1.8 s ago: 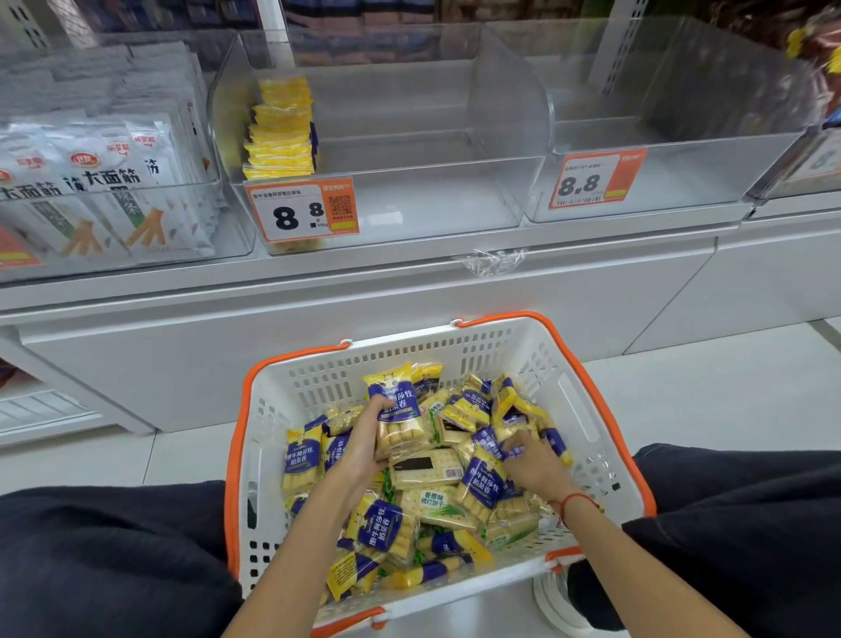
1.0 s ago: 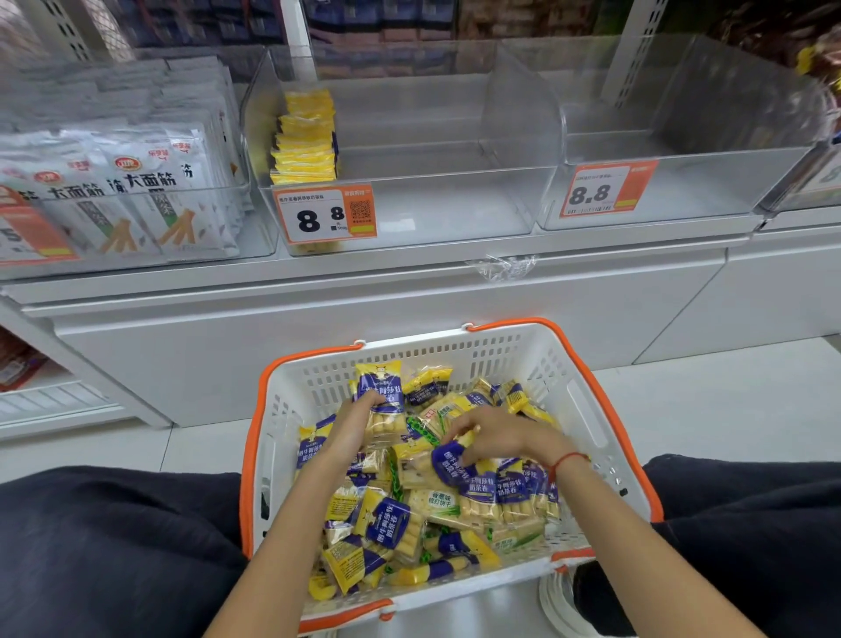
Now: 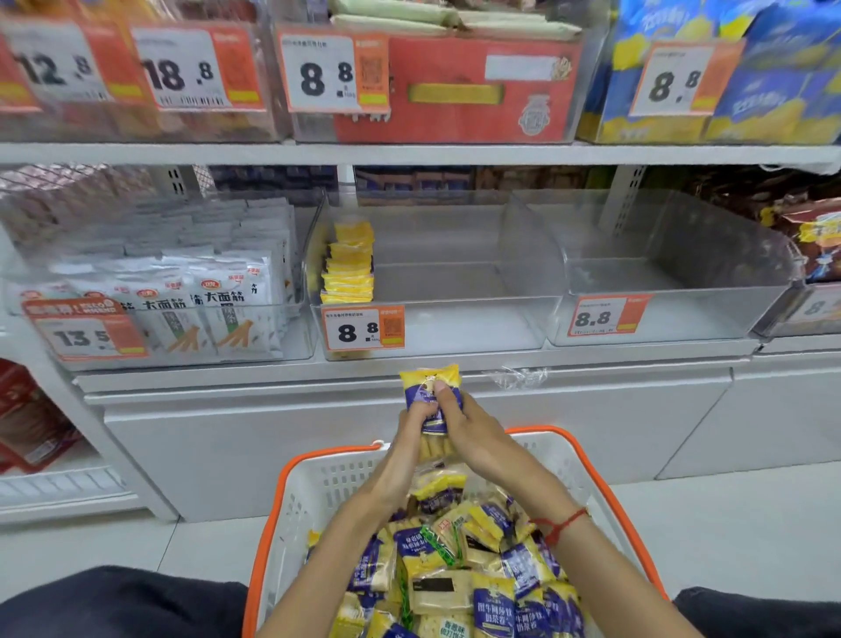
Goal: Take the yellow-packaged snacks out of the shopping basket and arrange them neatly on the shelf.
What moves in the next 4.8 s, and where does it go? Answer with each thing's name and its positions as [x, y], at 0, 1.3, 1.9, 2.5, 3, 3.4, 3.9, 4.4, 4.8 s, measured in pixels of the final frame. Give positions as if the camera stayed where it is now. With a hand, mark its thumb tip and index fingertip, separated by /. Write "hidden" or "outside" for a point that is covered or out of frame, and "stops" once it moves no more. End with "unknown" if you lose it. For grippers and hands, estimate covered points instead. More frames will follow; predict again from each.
yellow and blue snack packet: [432, 408] [402, 256] [392, 253] [395, 255] [391, 246] stops
yellow and blue snack packet: hidden hidden hidden hidden hidden hidden [363, 558] [332, 558] [365, 533]
yellow and blue snack packet: hidden hidden hidden hidden hidden hidden hidden [367, 559] [419, 522]
left hand: [435, 396]/[459, 406] [403, 258]/[391, 230] [381, 239]/[389, 214] [379, 234]/[386, 232] [391, 242]/[395, 239] [388, 366]/[392, 352] [342, 552]/[329, 524] [348, 569]/[317, 553] [355, 532]/[362, 533]
right hand: [436, 379]/[432, 396] [403, 254]/[403, 241] [394, 263]/[395, 239] [397, 254]/[403, 260] [421, 266]/[417, 254] [452, 388]/[447, 387] [421, 567]/[418, 534] [378, 556]/[382, 537] [439, 524]/[444, 504]

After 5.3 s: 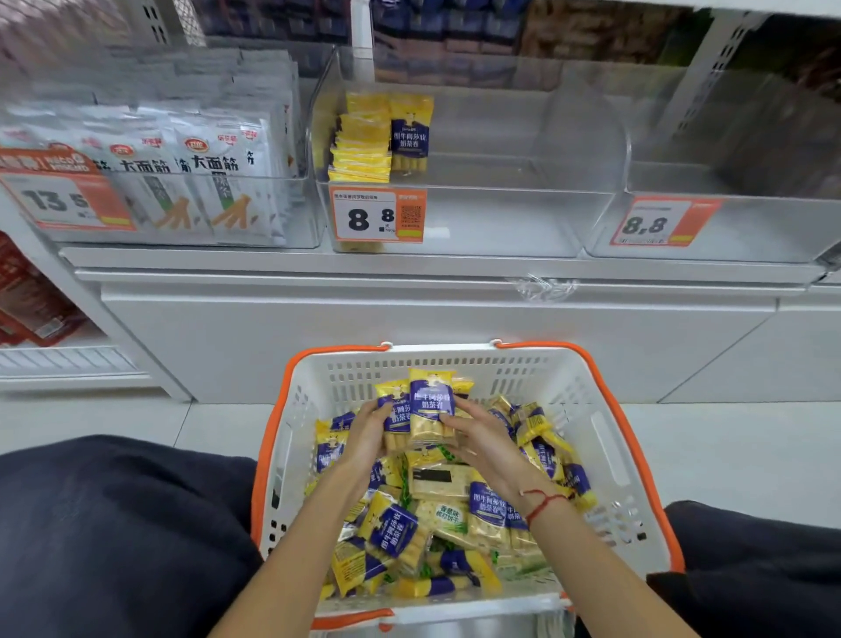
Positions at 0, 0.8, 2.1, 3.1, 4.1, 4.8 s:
yellow and blue snack packet: [431, 405] [388, 427] [400, 429] hidden hidden hidden
yellow and blue snack packet: hidden [492, 427] [431, 411] [386, 421] [367, 404] hidden
yellow and blue snack packet: [440, 392] [440, 392] hidden [435, 393] [442, 394] [442, 345]
left hand: [389, 403]/[396, 401] [381, 422]/[393, 422] [402, 413]/[421, 420] [382, 416]/[394, 415] [366, 402]/[381, 408] [421, 330]/[453, 337]
right hand: [437, 418]/[442, 399] [500, 452]/[491, 419] [441, 403]/[439, 397] [440, 407]/[448, 394] [450, 372]/[450, 380] [442, 303]/[449, 319]

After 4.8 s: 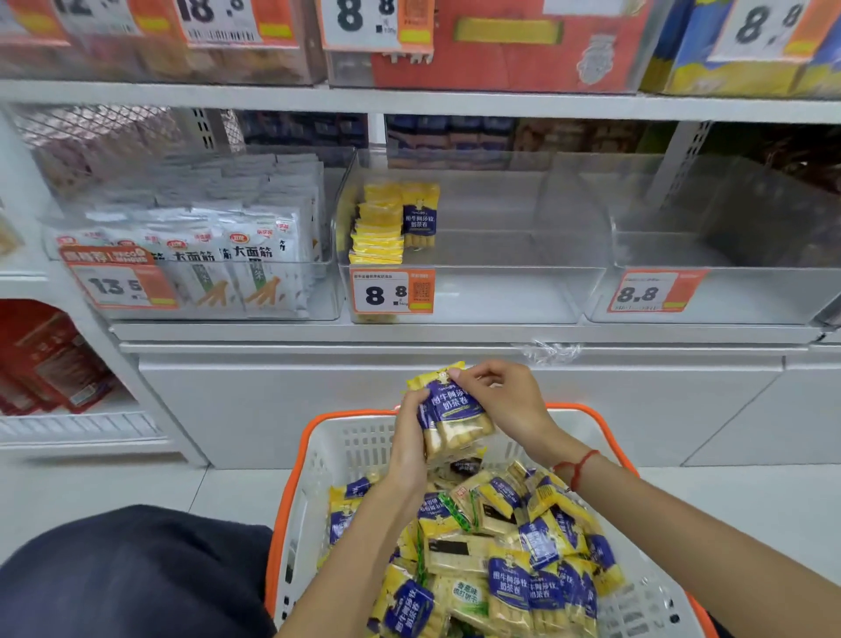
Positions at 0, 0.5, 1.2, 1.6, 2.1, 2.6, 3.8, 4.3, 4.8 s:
yellow and blue snack packet: [451, 409] [440, 308] [456, 212] [427, 233] [425, 242] [417, 237] stops
left hand: [430, 395]/[462, 400] [444, 296]/[436, 294] [457, 225]/[434, 171] [426, 240]/[411, 189] [409, 225]/[422, 183] [414, 227]/[421, 196] [426, 294]/[436, 287] [403, 517]/[419, 507] [396, 600]/[393, 552]
right hand: [450, 369]/[457, 384] [443, 315]/[432, 297] [450, 237]/[460, 189] [425, 248]/[428, 231] [417, 256]/[423, 244] [421, 238]/[425, 224] [462, 330]/[459, 332] [468, 548]/[459, 531] [410, 615]/[416, 585]

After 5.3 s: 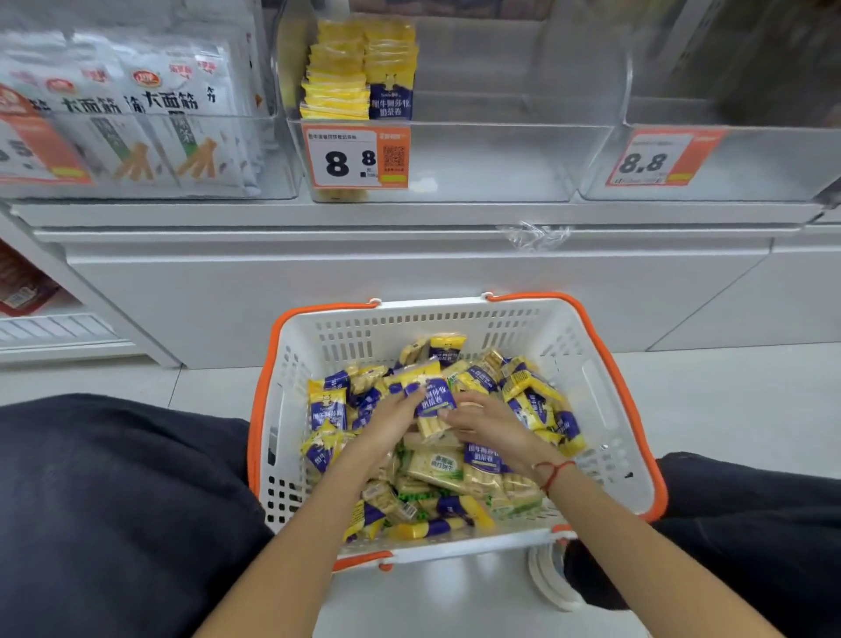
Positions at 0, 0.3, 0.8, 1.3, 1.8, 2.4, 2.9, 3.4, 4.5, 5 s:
yellow and blue snack packet: [431, 397] [419, 404] [406, 412] hidden hidden hidden hidden hidden hidden hidden
yellow and blue snack packet: [482, 463] [485, 457] [437, 402] [405, 402] [405, 395] [392, 377] hidden hidden hidden hidden
yellow and blue snack packet: hidden hidden hidden [514, 375] [498, 375] [443, 369] [431, 387] [427, 383] hidden hidden
yellow and blue snack packet: hidden hidden hidden hidden [509, 426] [509, 426] [509, 426] [509, 426] [435, 388] [441, 328]
left hand: [426, 384]/[427, 396] [417, 398]/[397, 393] [403, 401]/[417, 404] [423, 391]/[404, 399] [402, 385]/[408, 391] [388, 363]/[399, 367] [404, 350]/[439, 371] [429, 375]/[442, 380] [411, 362]/[442, 385] [415, 325]/[448, 331]
right hand: [435, 414]/[442, 400] [480, 452]/[506, 459] [448, 411]/[455, 404] [506, 385]/[509, 359] [504, 367]/[505, 384] [455, 349]/[444, 341] [441, 360]/[454, 350] [463, 336]/[456, 334] [440, 410]/[408, 361] [452, 305]/[477, 284]

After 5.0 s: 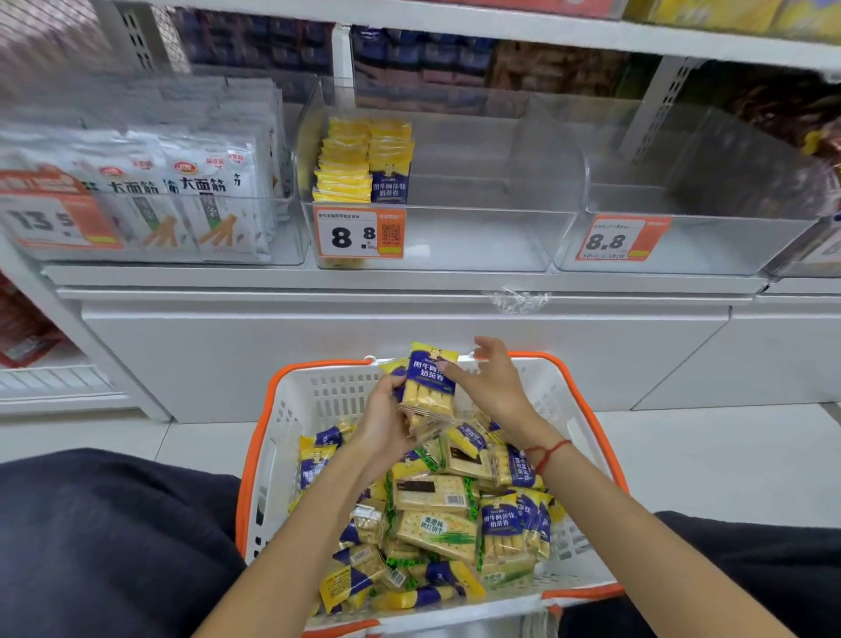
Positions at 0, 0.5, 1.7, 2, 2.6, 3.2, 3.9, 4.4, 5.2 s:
yellow and blue snack packet: [430, 380] [431, 260] [397, 189] [400, 194] [392, 195] stops
yellow and blue snack packet: hidden hidden hidden hidden hidden hidden [350, 511] [355, 508] [407, 407]
left hand: [406, 377]/[436, 383] [396, 237]/[436, 252] [399, 205]/[389, 151] [393, 197]/[401, 149] [387, 186]/[397, 155] [390, 153]/[393, 124] [355, 404]/[368, 396] [337, 509]/[337, 475] [387, 380]/[414, 395]
right hand: [440, 359]/[464, 340] [440, 230]/[424, 236] [402, 209]/[406, 176] [403, 217]/[404, 211] [398, 211]/[402, 181] [415, 172]/[422, 158] [427, 456]/[422, 455] [369, 510]/[362, 479] [407, 439]/[409, 425]

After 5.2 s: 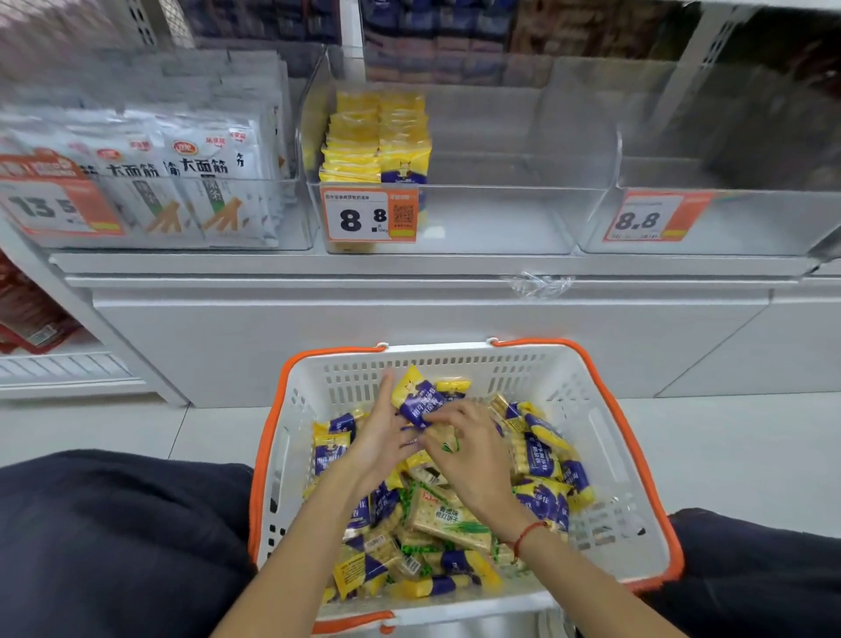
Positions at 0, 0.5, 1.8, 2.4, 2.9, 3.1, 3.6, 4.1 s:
yellow and blue snack packet: [420, 401] [404, 412] [417, 411] hidden hidden hidden hidden hidden
yellow and blue snack packet: [545, 431] [523, 415] [442, 431] [419, 429] [401, 430] [411, 431] hidden hidden
yellow and blue snack packet: hidden hidden hidden [497, 411] [489, 417] [456, 422] [445, 436] [434, 428]
left hand: [400, 372]/[428, 387] [408, 418]/[409, 420] [431, 405]/[435, 418] [416, 422]/[428, 426] [402, 418]/[374, 417] [412, 419]/[383, 417] [409, 397]/[461, 420] [428, 416]/[446, 424]
right hand: [421, 433]/[423, 418] [527, 431]/[536, 401] [448, 417]/[462, 398] [494, 413]/[503, 401] [493, 405]/[496, 429] [465, 397]/[477, 421] [451, 429]/[461, 420] [505, 455]/[513, 467]

